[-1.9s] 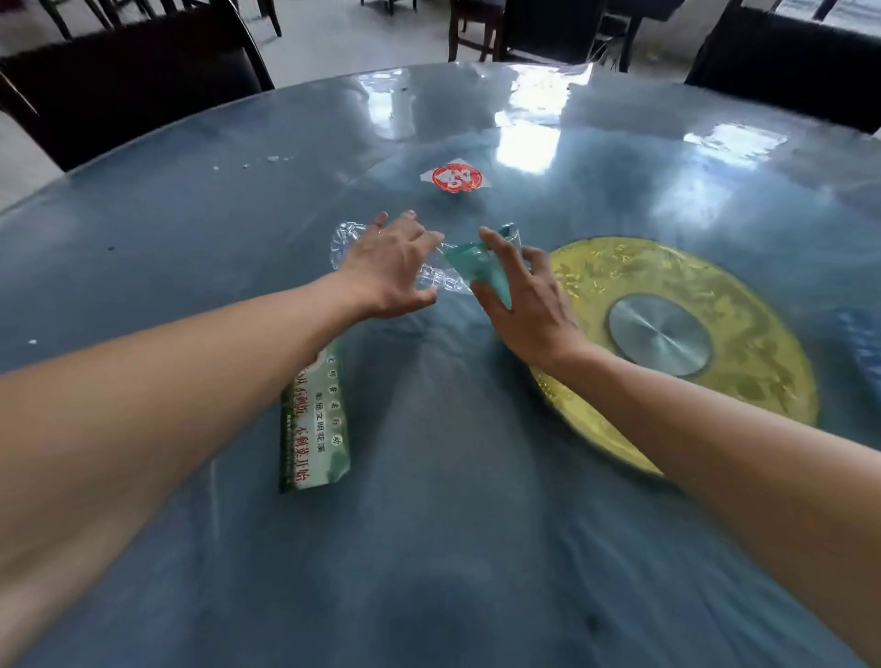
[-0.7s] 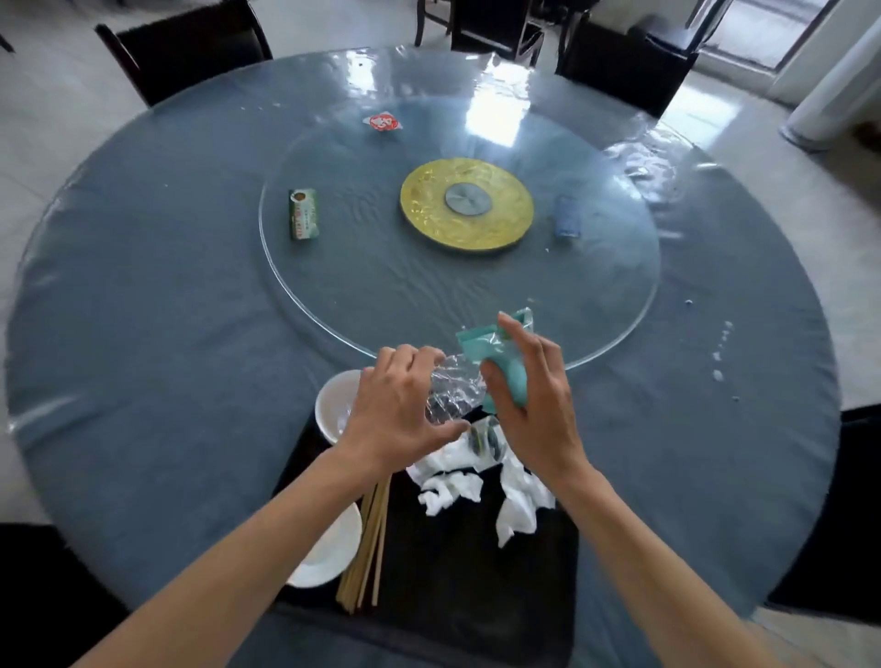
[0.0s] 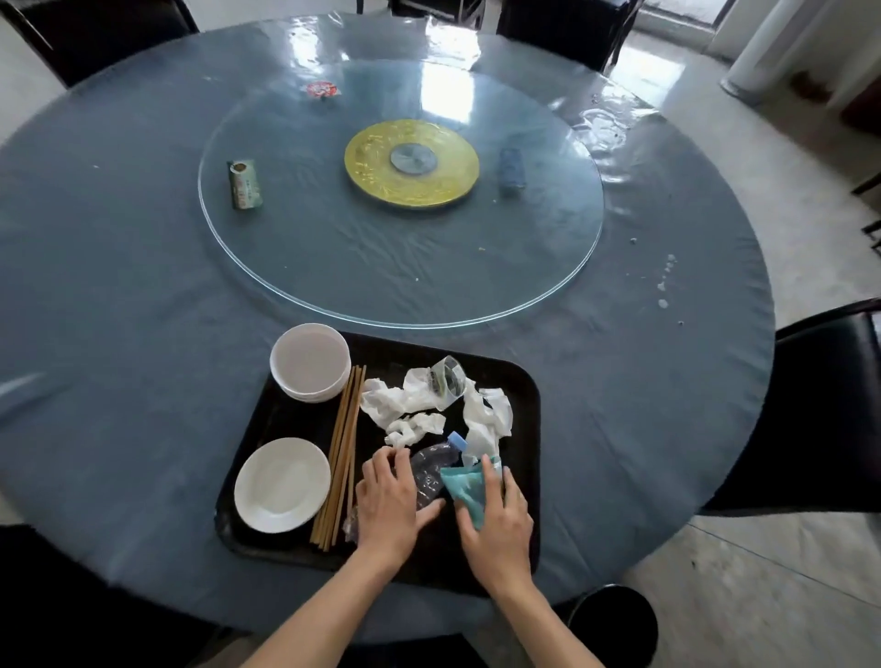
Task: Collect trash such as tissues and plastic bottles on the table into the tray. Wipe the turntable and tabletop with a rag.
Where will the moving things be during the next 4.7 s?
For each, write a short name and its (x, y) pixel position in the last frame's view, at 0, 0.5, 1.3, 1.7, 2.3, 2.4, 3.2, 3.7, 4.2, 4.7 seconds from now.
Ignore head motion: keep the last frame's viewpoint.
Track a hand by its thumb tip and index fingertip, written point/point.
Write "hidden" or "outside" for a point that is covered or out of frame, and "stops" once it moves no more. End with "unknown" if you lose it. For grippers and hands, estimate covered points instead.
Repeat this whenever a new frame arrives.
left hand: (444, 519)/(404, 467) (439, 504)/(435, 435) outside unknown
right hand: (457, 508)/(485, 458) (456, 501)/(503, 447) outside unknown

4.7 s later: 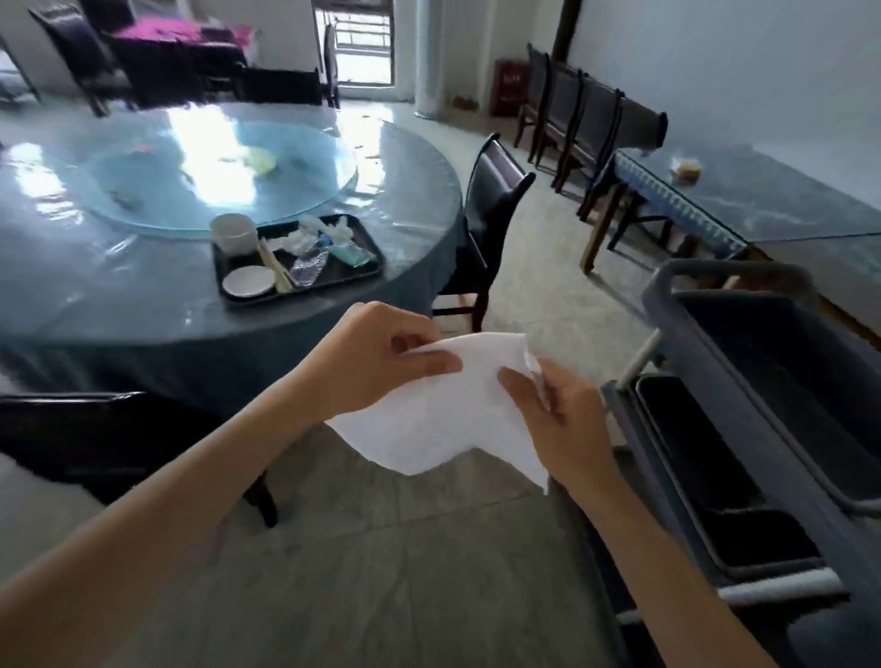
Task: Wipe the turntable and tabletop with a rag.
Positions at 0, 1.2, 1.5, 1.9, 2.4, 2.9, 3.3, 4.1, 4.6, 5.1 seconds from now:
white rag: (447, 409) outside outside outside outside outside outside outside (29, 289) (34, 303)
left hand: (461, 360)/(449, 365) outside outside outside outside outside outside outside outside outside
right hand: (503, 369)/(521, 405) outside outside outside outside outside outside outside (80, 240)/(89, 238) outside/(31, 267)

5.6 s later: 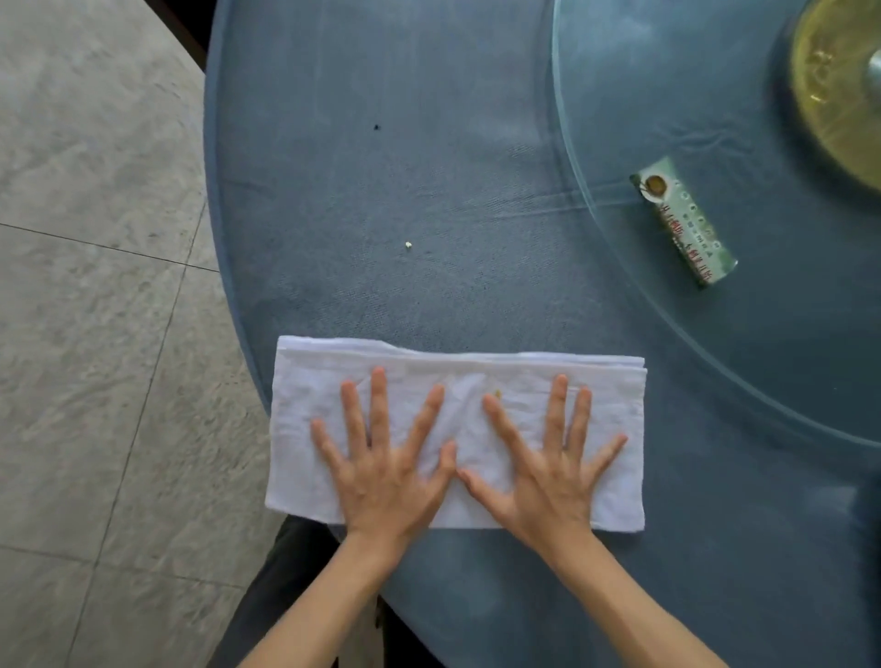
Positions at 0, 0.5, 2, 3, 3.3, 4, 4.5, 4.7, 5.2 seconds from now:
white rag: (458, 434) (406, 264) outside outside outside outside outside outside outside
left hand: (447, 442)/(431, 386) (395, 267)/(384, 209) outside outside outside outside outside outside outside
right hand: (458, 470)/(492, 396) (405, 287)/(442, 220) outside outside outside outside outside outside outside

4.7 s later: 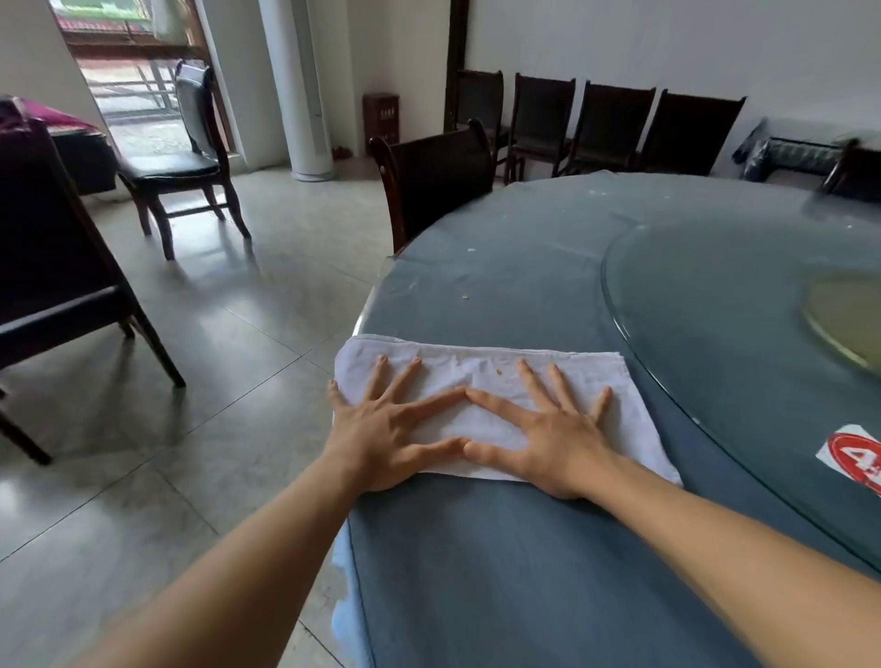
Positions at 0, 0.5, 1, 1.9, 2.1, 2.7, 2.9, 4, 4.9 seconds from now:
white rag: (489, 410) (468, 330) (476, 268) (514, 212) (522, 207) (561, 193) (573, 190) (638, 184) (697, 185)
left hand: (463, 439)/(465, 380) (445, 342)/(458, 304) (462, 270)/(479, 252) (500, 209)/(521, 203) (508, 203)/(531, 199) (551, 189)/(572, 185) (564, 186)/(585, 182) (630, 182)/(654, 180) (689, 179)/(717, 183)
right hand: (467, 446)/(471, 386) (447, 345)/(465, 312) (463, 276)/(482, 257) (501, 215)/(525, 207) (509, 206)/(533, 203) (551, 191)/(575, 191) (564, 191)/(588, 187) (628, 183)/(655, 182) (689, 182)/(718, 186)

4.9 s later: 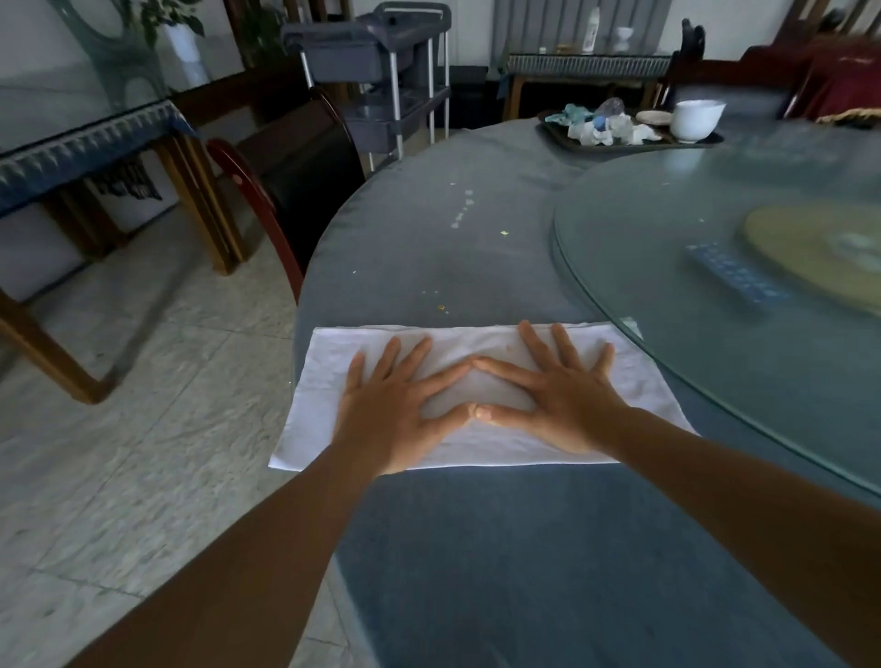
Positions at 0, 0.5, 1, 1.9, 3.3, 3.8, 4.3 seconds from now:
white rag: (476, 394) (437, 291) (430, 241) (452, 187) (487, 154) (487, 150) (493, 158)
left hand: (469, 407)/(468, 352) (426, 293)/(434, 261) (424, 239)/(432, 215) (442, 175)/(461, 167) (487, 146)/(503, 137) (487, 144)/(504, 137) (487, 150)/(503, 148)
right hand: (481, 410)/(475, 353) (434, 296)/(441, 263) (427, 241)/(437, 216) (449, 186)/(466, 172) (486, 149)/(507, 140) (487, 144)/(508, 139) (495, 154)/(518, 166)

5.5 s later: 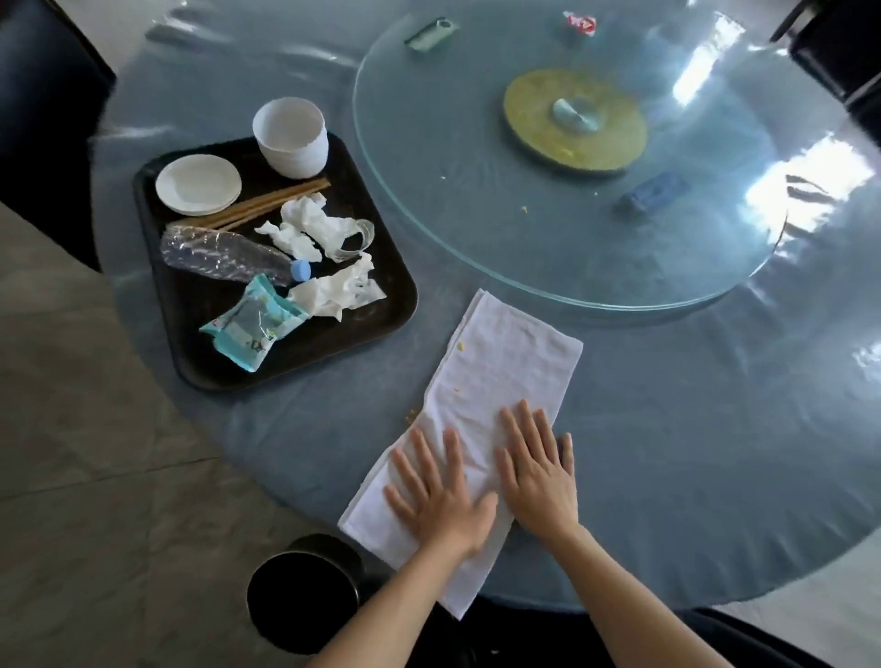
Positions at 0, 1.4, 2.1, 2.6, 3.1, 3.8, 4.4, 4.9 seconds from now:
white rag: (465, 441) (473, 429) (487, 433) (504, 433) (508, 429) (512, 412) (491, 416) (541, 349)
left hand: (492, 488)/(442, 428) (399, 382)/(421, 358) (437, 386)/(446, 373) (462, 384)/(464, 359) (435, 401)/(466, 355) (479, 352)/(481, 316) (453, 404)/(495, 374) (519, 301)/(530, 304)
right hand: (505, 450)/(508, 409) (514, 449)/(554, 448) (521, 454)/(536, 440) (555, 441)/(553, 392) (533, 488)/(587, 424) (622, 403)/(625, 404) (509, 465)/(528, 442) (536, 348)/(523, 301)

